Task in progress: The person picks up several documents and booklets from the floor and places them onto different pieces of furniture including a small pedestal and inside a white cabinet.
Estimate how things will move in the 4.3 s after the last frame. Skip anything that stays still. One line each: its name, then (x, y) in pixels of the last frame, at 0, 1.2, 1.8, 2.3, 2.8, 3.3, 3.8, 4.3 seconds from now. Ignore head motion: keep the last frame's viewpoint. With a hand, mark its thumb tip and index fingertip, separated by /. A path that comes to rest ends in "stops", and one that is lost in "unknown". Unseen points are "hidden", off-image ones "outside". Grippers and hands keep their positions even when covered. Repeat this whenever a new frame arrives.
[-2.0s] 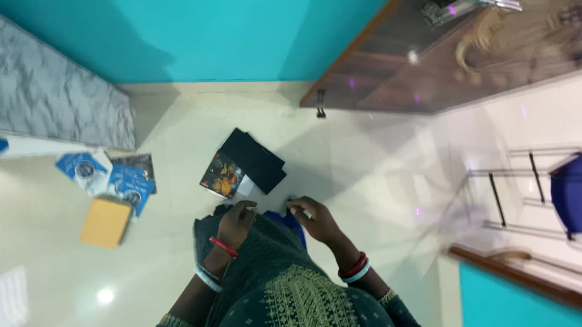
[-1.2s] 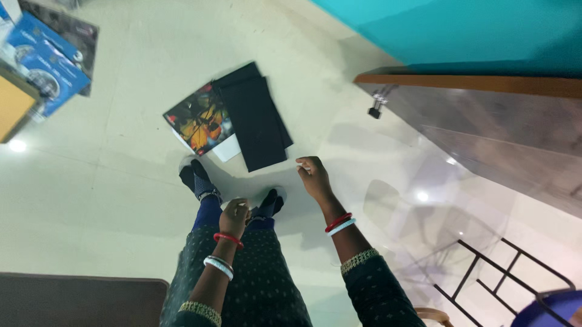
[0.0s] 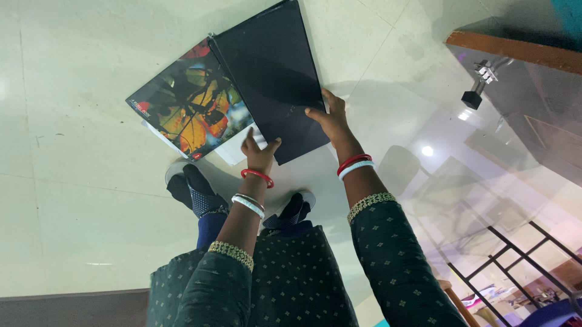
black folding chessboard: (273, 80) (236, 161) (207, 139) (36, 130) outside hidden hidden hidden
left hand: (279, 140)/(249, 129) outside unknown
right hand: (306, 111)/(324, 90) outside/(291, 219) unknown

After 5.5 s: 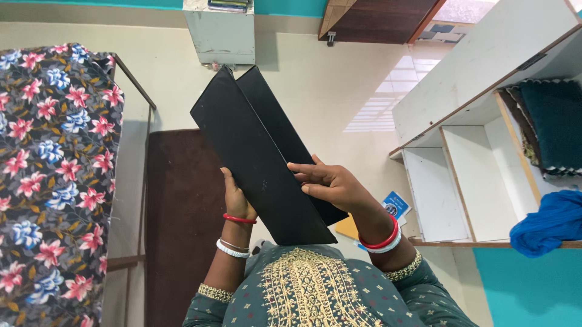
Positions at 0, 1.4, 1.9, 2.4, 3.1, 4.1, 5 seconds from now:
black folding chessboard: (265, 160) (238, 112) (261, 60) (289, 77) (294, 73) (454, 204) (525, 188)
left hand: (223, 170)/(246, 161) (197, 121)/(219, 117) (228, 72)/(251, 64) (258, 73)/(270, 81) (276, 77)/(275, 64) (414, 186)/(414, 184) (501, 131)/(495, 139)
right hand: (306, 189)/(292, 166) (279, 132)/(269, 109) (278, 104)/(288, 55) (326, 75)/(319, 67) (318, 98)/(316, 98) (442, 229)/(444, 227) (525, 215)/(517, 224)

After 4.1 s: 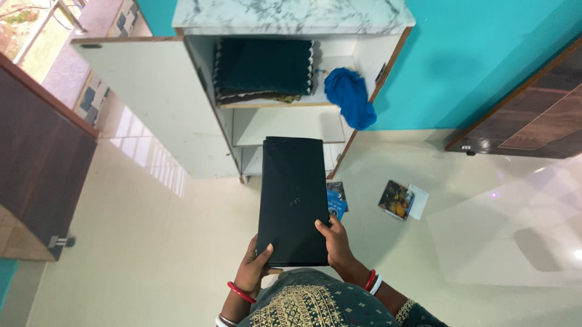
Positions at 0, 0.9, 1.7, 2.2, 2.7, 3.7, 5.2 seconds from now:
black folding chessboard: (294, 202) (286, 131) (263, 106) (258, 97) (262, 89) (262, 89) hidden
left hand: (272, 245)/(268, 231) (227, 139)/(234, 138) (233, 105)/(237, 107) (247, 111)/(242, 86) (252, 120)/(252, 90) (321, 276)/(329, 263) outside/(578, 273)
right hand: (316, 221)/(313, 213) (310, 140)/(315, 140) (268, 111)/(272, 112) (282, 108)/(287, 104) (294, 130)/(296, 128) (350, 311)/(346, 306) outside

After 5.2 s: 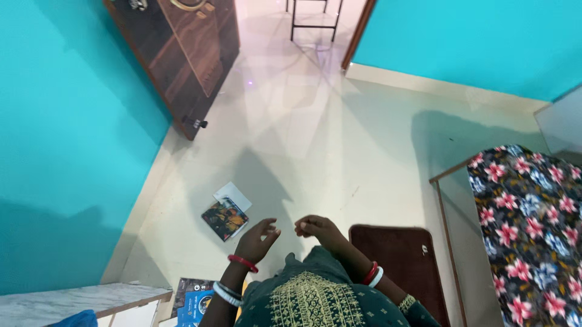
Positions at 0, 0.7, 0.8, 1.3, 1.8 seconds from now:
left hand: (279, 232)/(274, 221) (250, 196)/(247, 195) (250, 190)/(247, 190) (256, 175)/(251, 179) (247, 181)/(243, 181)
right hand: (303, 225)/(297, 226) (270, 161)/(267, 168) (269, 151)/(266, 158) (263, 132)/(262, 140) (244, 138)/(245, 146)

